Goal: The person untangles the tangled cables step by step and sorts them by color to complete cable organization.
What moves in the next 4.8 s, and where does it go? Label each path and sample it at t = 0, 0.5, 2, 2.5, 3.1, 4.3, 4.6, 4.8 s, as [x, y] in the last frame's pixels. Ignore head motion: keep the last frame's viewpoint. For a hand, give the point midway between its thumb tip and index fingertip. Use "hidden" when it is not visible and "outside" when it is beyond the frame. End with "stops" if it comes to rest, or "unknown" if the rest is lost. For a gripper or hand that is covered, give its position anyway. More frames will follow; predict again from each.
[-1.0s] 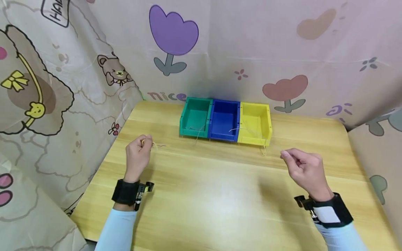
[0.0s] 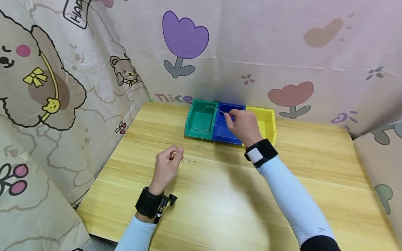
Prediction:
tangled bundle of thin wires: [179, 156] [178, 157] [188, 156] [198, 157] [208, 158] [205, 163] [207, 163] [209, 161]
thin white wire: [212, 107] [206, 110] [200, 132] stops
left hand: [183, 156] [183, 157] [195, 156] [200, 154] [208, 160] [212, 167] [214, 165] [216, 161]
right hand: [229, 116] [215, 115] [206, 141] [203, 162] [216, 156] [233, 153] [220, 165] [219, 169]

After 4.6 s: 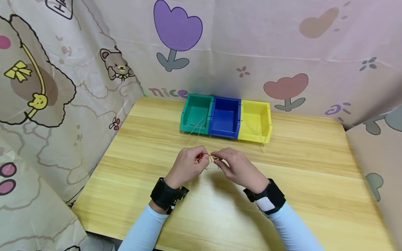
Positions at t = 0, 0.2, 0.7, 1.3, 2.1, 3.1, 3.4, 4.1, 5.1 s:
tangled bundle of thin wires: [203, 158] [205, 156] [197, 152] [217, 165] [204, 152] [214, 164] [217, 166] [221, 161] [220, 158]
left hand: [211, 159] [212, 156] [206, 152] [227, 170] [214, 153] [222, 158] [224, 162] [232, 164] [223, 161]
right hand: [217, 159] [215, 164] [225, 173] [238, 171] [254, 190] [227, 176] [234, 184] [239, 175] [250, 176]

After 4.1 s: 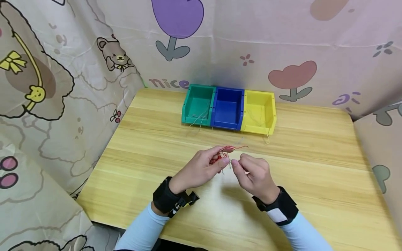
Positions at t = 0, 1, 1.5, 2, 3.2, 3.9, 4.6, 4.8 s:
tangled bundle of thin wires: [223, 155] [221, 152] [220, 153] [220, 148] [170, 129] [187, 143] [191, 144] [193, 144]
thin yellow wire: hidden [240, 153] [238, 152] [241, 149] [262, 150] [263, 104] [266, 117] [267, 121]
left hand: [235, 158] [226, 155] [228, 155] [228, 149] [173, 127] [191, 139] [197, 138] [199, 137]
right hand: [242, 170] [253, 171] [248, 173] [250, 172] [290, 169] [270, 116] [261, 111] [251, 113]

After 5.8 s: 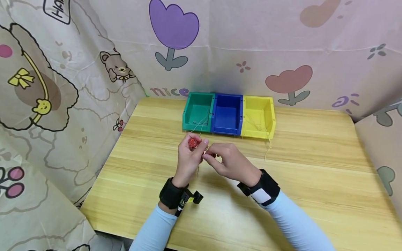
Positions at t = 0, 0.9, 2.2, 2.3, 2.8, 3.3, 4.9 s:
tangled bundle of thin wires: [194, 145] [195, 147] [152, 139] [160, 141] [167, 146] [172, 148] [193, 154]
thin white wire: hidden hidden [233, 139] [227, 136] [203, 113] [201, 117] [202, 124]
left hand: [206, 142] [208, 144] [158, 138] [163, 139] [174, 142] [181, 144] [198, 144]
right hand: [208, 161] [205, 163] [256, 160] [250, 154] [215, 119] [211, 112] unknown

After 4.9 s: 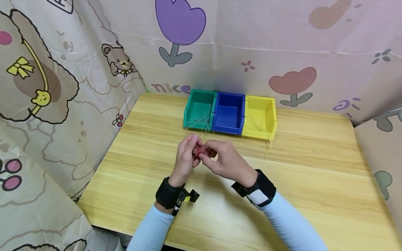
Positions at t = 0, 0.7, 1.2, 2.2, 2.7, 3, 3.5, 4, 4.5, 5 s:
tangled bundle of thin wires: [196, 152] [198, 149] [208, 151] hidden [188, 147] [191, 149] [192, 153] [195, 153] [198, 154] [202, 155]
thin red wire: hidden [215, 150] [219, 155] hidden [239, 111] [235, 106] [232, 110] [229, 120] stops
left hand: [201, 143] [200, 151] [209, 153] unknown

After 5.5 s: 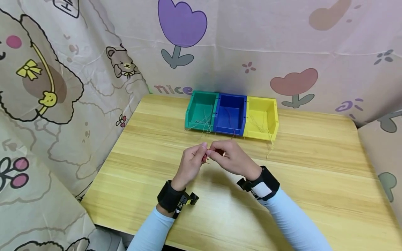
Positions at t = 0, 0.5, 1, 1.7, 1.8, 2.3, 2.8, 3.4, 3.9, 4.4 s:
tangled bundle of thin wires: [206, 156] [194, 148] [202, 149] [202, 150] [202, 150] [202, 151] [204, 153] [206, 152] [203, 155] [212, 153]
thin red wire: hidden [219, 153] [230, 149] [240, 124] [238, 120] [238, 116] [223, 144] stops
left hand: [207, 154] [193, 146] [200, 151] [200, 154] [200, 154] [202, 155] [203, 156] [206, 155] [206, 151] [211, 156]
right hand: [212, 157] [231, 157] [239, 149] [248, 126] [247, 121] [243, 116] [243, 117] [225, 126] [209, 151] [227, 147]

